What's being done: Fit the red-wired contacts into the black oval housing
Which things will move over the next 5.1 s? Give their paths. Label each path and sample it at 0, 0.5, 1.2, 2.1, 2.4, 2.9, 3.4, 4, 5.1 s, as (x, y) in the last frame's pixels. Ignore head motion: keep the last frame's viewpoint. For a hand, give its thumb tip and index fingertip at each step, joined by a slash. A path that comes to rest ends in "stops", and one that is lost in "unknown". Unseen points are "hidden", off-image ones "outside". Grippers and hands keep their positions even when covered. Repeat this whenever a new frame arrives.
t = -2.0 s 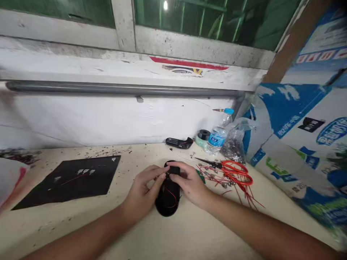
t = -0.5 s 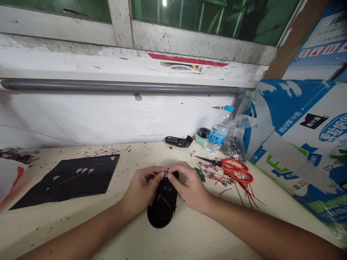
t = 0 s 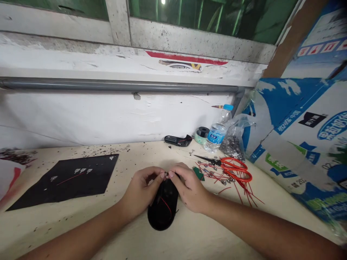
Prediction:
black oval housing: (163, 203) (162, 211) (160, 216) (161, 214) (161, 214) (161, 213) (161, 213) (161, 214) (163, 207)
red wire with metal contacts: (165, 201) (165, 209) (164, 213) (164, 211) (164, 211) (164, 211) (164, 210) (164, 212) (165, 207)
left hand: (167, 173)/(168, 179) (167, 176)/(171, 184) (167, 179)/(173, 183) (167, 177)/(168, 188) (166, 177)/(168, 187) (166, 178)/(170, 185) (166, 178)/(168, 188) (166, 178)/(172, 184) (168, 175)/(167, 179)
right hand: (170, 173)/(170, 182) (170, 176)/(171, 187) (170, 180)/(172, 191) (169, 178)/(172, 188) (170, 178)/(174, 188) (169, 178)/(172, 188) (170, 178)/(173, 188) (170, 179)/(171, 189) (174, 172)/(170, 178)

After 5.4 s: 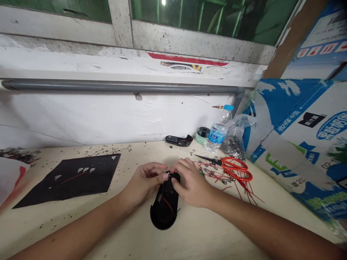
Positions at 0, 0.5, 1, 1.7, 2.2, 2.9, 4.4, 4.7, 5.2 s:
black oval housing: (165, 201) (167, 193) (168, 186) stops
red wire with metal contacts: (167, 202) (168, 194) (170, 189) (170, 189) (168, 189) (168, 189) (167, 192) (168, 192) (168, 189)
left hand: (168, 175)/(167, 169) (167, 171)/(170, 166) (166, 169)/(164, 167) (164, 173)/(173, 176) (165, 172)/(167, 179) (167, 177)/(169, 182) (165, 180)/(165, 190) (164, 182)/(165, 192) (166, 179)/(167, 187)
right hand: (175, 179)/(171, 176) (168, 188)/(167, 175) (166, 184)/(168, 169) (169, 182)/(170, 166) (168, 183)/(169, 168) (168, 183)/(169, 168) (167, 186)/(168, 171) (167, 187)/(167, 173) (169, 184)/(168, 171)

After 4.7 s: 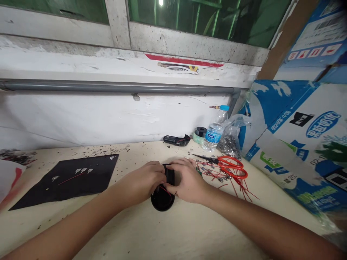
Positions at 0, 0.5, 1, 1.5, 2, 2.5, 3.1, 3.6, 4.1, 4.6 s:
black oval housing: (164, 188) (164, 186) (163, 188) (165, 183) (164, 184) (164, 184) (169, 175) (171, 172) (170, 176) (170, 179)
red wire with metal contacts: (166, 191) (166, 188) (166, 192) (167, 186) (165, 186) (166, 186) (171, 177) (174, 176) (175, 183) (175, 187)
left hand: (163, 181)/(164, 191) (164, 179)/(165, 186) (163, 178)/(166, 183) (163, 173)/(164, 180) (163, 174)/(165, 179) (164, 176)/(164, 184) (164, 163)/(165, 170) (164, 165)/(171, 170) (165, 171)/(169, 172) (165, 172)/(167, 176)
right hand: (166, 186)/(165, 173) (167, 183)/(167, 171) (166, 182)/(165, 169) (168, 182)/(166, 164) (168, 180)/(166, 166) (168, 179)/(166, 167) (169, 172)/(174, 155) (171, 168)/(177, 150) (167, 170)/(167, 161) (168, 171)/(167, 164)

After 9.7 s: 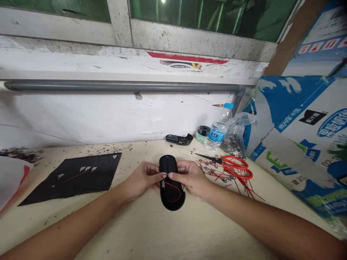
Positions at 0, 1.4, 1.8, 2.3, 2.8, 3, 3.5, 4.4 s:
black oval housing: (171, 183) (172, 182) (171, 183) (171, 184) (171, 182) (173, 177) (168, 181) (168, 173)
red wire with metal contacts: (175, 187) (176, 186) (175, 187) (175, 189) (175, 185) (176, 181) (172, 185) (171, 175)
left hand: (170, 175)/(165, 182) (170, 175)/(168, 181) (170, 177)/(168, 182) (169, 178)/(164, 184) (169, 175)/(166, 181) (164, 167)/(167, 174) (165, 165)/(165, 169) (165, 164)/(166, 172)
right hand: (167, 175)/(166, 169) (169, 175)/(167, 168) (168, 176)/(166, 169) (167, 177)/(166, 171) (168, 174)/(166, 168) (171, 170)/(170, 167) (170, 171)/(168, 167) (173, 163)/(175, 165)

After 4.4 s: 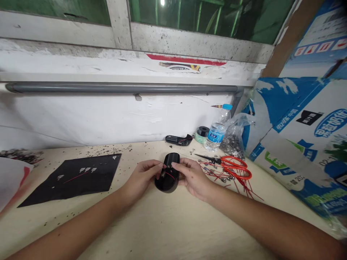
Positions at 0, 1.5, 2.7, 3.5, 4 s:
black oval housing: (168, 173) (168, 173) (168, 180) (171, 176) (173, 180)
red wire with metal contacts: (171, 176) (157, 168) (157, 190) (158, 184) (164, 191)
left hand: (164, 164)/(165, 172) (161, 158)/(157, 155) (170, 171)/(173, 170) (164, 164)/(167, 168) (170, 174)/(174, 173)
right hand: (173, 163)/(174, 165) (173, 164)/(176, 164) (169, 170)/(169, 167) (172, 166)/(172, 167) (169, 173)/(170, 164)

